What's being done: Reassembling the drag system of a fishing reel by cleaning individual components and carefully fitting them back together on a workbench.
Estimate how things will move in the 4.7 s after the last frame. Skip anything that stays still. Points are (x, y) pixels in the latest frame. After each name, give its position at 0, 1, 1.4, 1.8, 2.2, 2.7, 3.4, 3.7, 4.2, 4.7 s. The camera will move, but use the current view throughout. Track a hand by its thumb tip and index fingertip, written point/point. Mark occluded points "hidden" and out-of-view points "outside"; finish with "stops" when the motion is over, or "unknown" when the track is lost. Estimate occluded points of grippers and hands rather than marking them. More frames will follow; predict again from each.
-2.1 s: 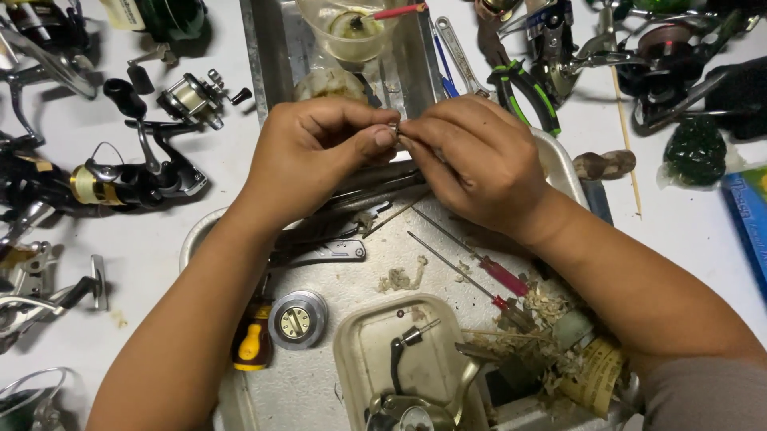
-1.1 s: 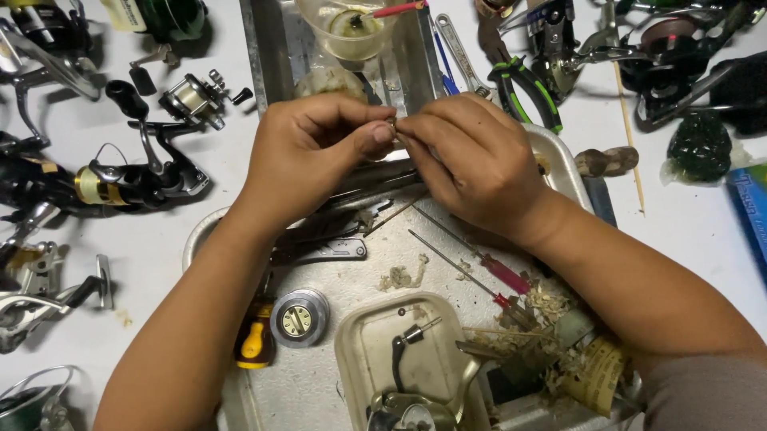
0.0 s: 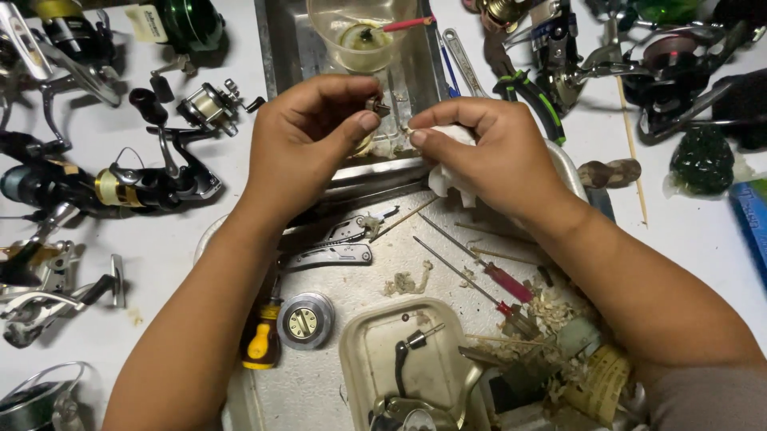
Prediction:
small brass pinion gear: (378, 108) (390, 156) (386, 148) (380, 127) (379, 128) (398, 142) (406, 153) (405, 149) (411, 149) (404, 136)
left hand: (377, 119)/(376, 93) (384, 174)/(380, 147) (382, 164)/(378, 139) (377, 146)/(370, 117) (377, 142)/(373, 109) (387, 152)/(391, 116) (398, 169)/(399, 136) (398, 162)/(401, 128) (402, 160)/(406, 130) (399, 147)/(402, 119)
right hand: (414, 136)/(410, 125) (434, 129)/(421, 127) (427, 144)/(420, 122) (437, 121)/(423, 122) (422, 130)/(413, 132) (423, 144)/(411, 140) (418, 150)/(417, 129) (416, 149)/(407, 144) (422, 148)/(420, 126) (413, 156)/(411, 130)

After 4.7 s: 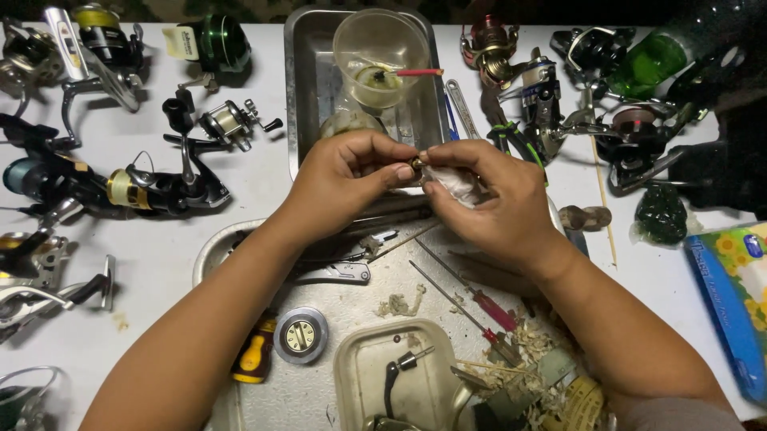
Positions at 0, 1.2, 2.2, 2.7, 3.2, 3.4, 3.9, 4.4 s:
white tissue: (455, 183) (451, 196) (455, 196) (445, 194) (449, 202) (451, 205) (453, 197) (458, 187)
left hand: (412, 172)/(416, 149) (416, 176)/(421, 157) (418, 181)/(429, 173) (420, 173)/(425, 157) (422, 176)/(424, 161) stops
right hand: (425, 181)/(427, 159) (434, 170)/(432, 156) (424, 173)/(456, 166) (421, 174)/(426, 144) (427, 168)/(429, 153) (427, 176)/(430, 166) (434, 175)/(437, 161) (429, 173)/(452, 189)

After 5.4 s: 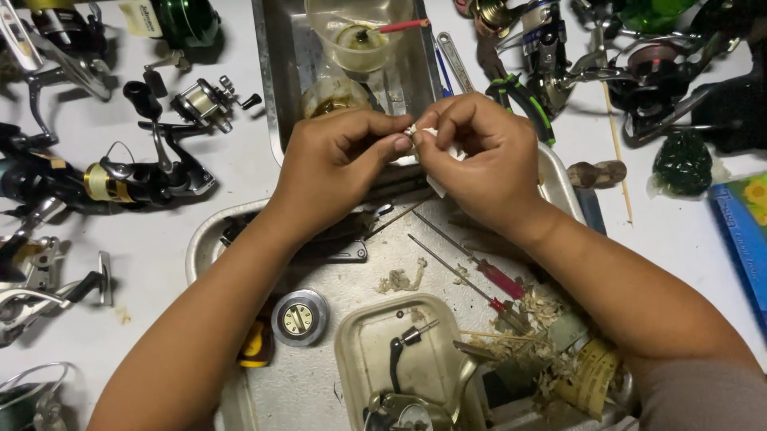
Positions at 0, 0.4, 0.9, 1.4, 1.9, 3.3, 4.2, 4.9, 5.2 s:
white tissue: (439, 158) (439, 160) (437, 165) (436, 164) (436, 165) (436, 166) (423, 140) (441, 159) (445, 160)
left hand: (407, 139)/(413, 124) (410, 147)/(412, 113) (414, 149)/(410, 113) (407, 141)/(409, 125) (405, 144)/(410, 125) (407, 141)/(405, 142) (402, 136)/(407, 135) (387, 132)/(399, 108) (388, 137)/(400, 115)
right hand: (414, 131)/(443, 151) (426, 123)/(451, 133) (420, 125)/(447, 132) (418, 126)/(444, 139) (414, 131)/(439, 140) (412, 135)/(441, 145) (412, 132)/(439, 149) (426, 115)/(442, 97) (430, 115)/(431, 88)

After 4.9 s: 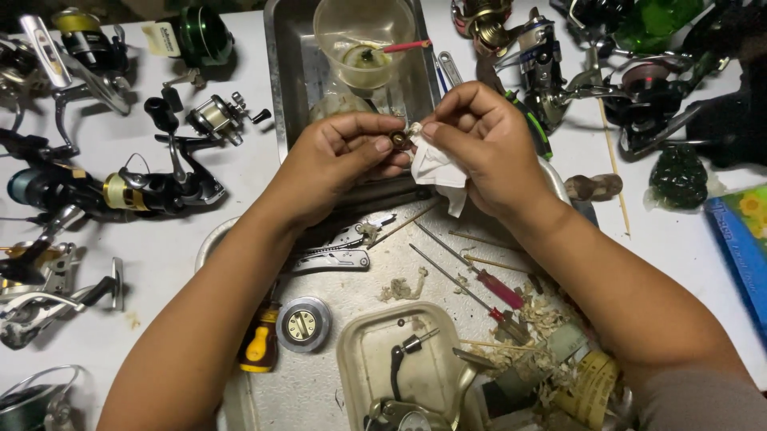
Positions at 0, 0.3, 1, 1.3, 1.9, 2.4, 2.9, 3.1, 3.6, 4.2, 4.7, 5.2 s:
small brass pinion gear: (400, 140) (400, 143) (403, 154) (403, 155) (405, 144) (403, 151) (409, 166) stops
white tissue: (440, 171) (443, 172) (446, 180) (442, 179) (434, 187) (448, 174) (447, 170) (449, 168) (450, 170) (457, 176) stops
left hand: (389, 145)/(401, 124) (390, 150)/(402, 129) (393, 161)/(402, 137) (393, 163)/(400, 137) (400, 161)/(392, 135) (405, 164)/(400, 148) (410, 166)/(412, 164) (411, 166)/(420, 158) (413, 164)/(417, 171) (397, 165)/(400, 144) (395, 164)/(398, 146) (405, 169)/(405, 149)
right hand: (426, 129)/(441, 113) (429, 130)/(430, 105) (430, 140)/(421, 116) (426, 138)/(417, 117) (407, 160)/(408, 142) (407, 154)/(405, 146) (408, 163)/(414, 160) (410, 162)/(414, 158) (410, 163)/(416, 161) (414, 169)/(415, 158) (416, 168)/(417, 155) (417, 166)/(414, 162)

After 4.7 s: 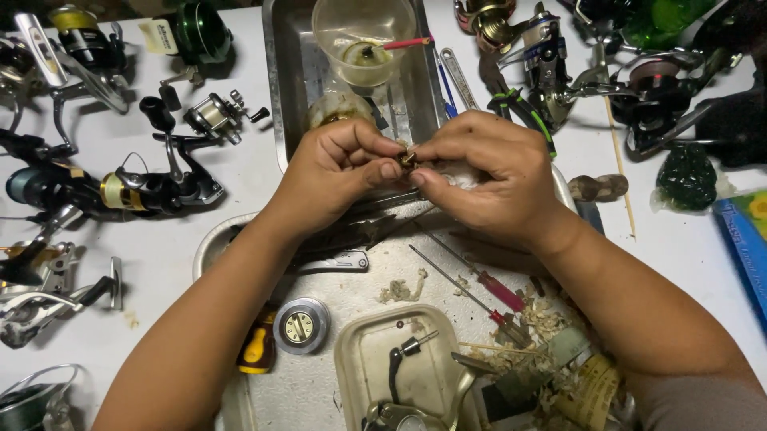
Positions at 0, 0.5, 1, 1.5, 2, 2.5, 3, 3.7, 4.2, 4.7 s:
small brass pinion gear: (407, 159) (405, 164) (412, 177) (413, 174) (416, 180) (416, 177) (404, 162) (387, 234) (388, 285) (384, 307)
left hand: (393, 164)/(396, 145) (402, 170)/(402, 148) (406, 173)/(409, 160) (405, 166)/(409, 159) (409, 175)/(413, 166) (408, 177)/(414, 166) (393, 166)/(408, 142) (380, 250)/(377, 221) (394, 300)/(397, 266) (388, 324)/(384, 287)
right hand: (412, 169)/(413, 155) (413, 167)/(411, 162) (409, 181)/(417, 175) (411, 182)/(420, 175) (409, 187)/(423, 179) (410, 189)/(425, 180) (434, 152)/(438, 163) (405, 253)/(413, 230) (398, 287)/(402, 277) (392, 315)/(397, 305)

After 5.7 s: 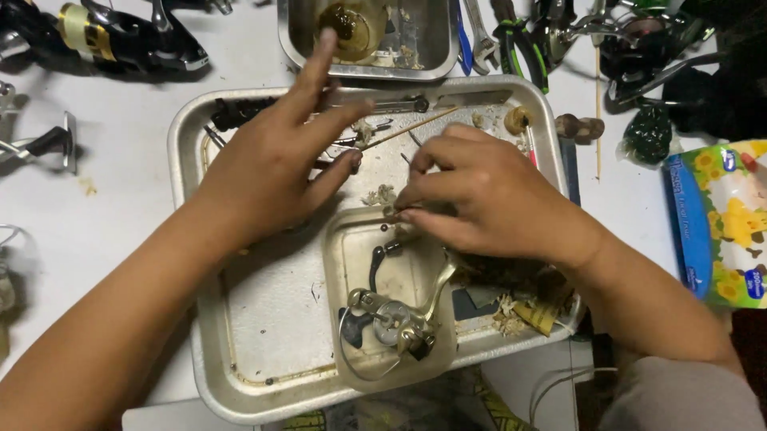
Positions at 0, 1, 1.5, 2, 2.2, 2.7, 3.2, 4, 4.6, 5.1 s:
black reel crank handle: (380, 254) (380, 254) (391, 263) (443, 143) (461, 59) (415, 57) (400, 72) (399, 106) (408, 103) (401, 83)
left hand: (359, 156)/(371, 116) (326, 150)/(343, 136) (357, 317)/(362, 309) (414, 225)/(413, 168) (470, 45)/(462, 51) (412, 53)/(425, 47) (403, 52)/(427, 59) (393, 99)/(431, 110) (399, 90)/(427, 110) (379, 69)/(405, 84)
right hand: (402, 217)/(402, 205) (405, 244)/(410, 257) (399, 277)/(383, 258) (437, 166)/(422, 140) (439, 78)/(439, 49) (426, 77)/(438, 37) (418, 86)/(424, 42) (408, 111)/(414, 75) (412, 113)/(414, 81) (493, 34)/outside

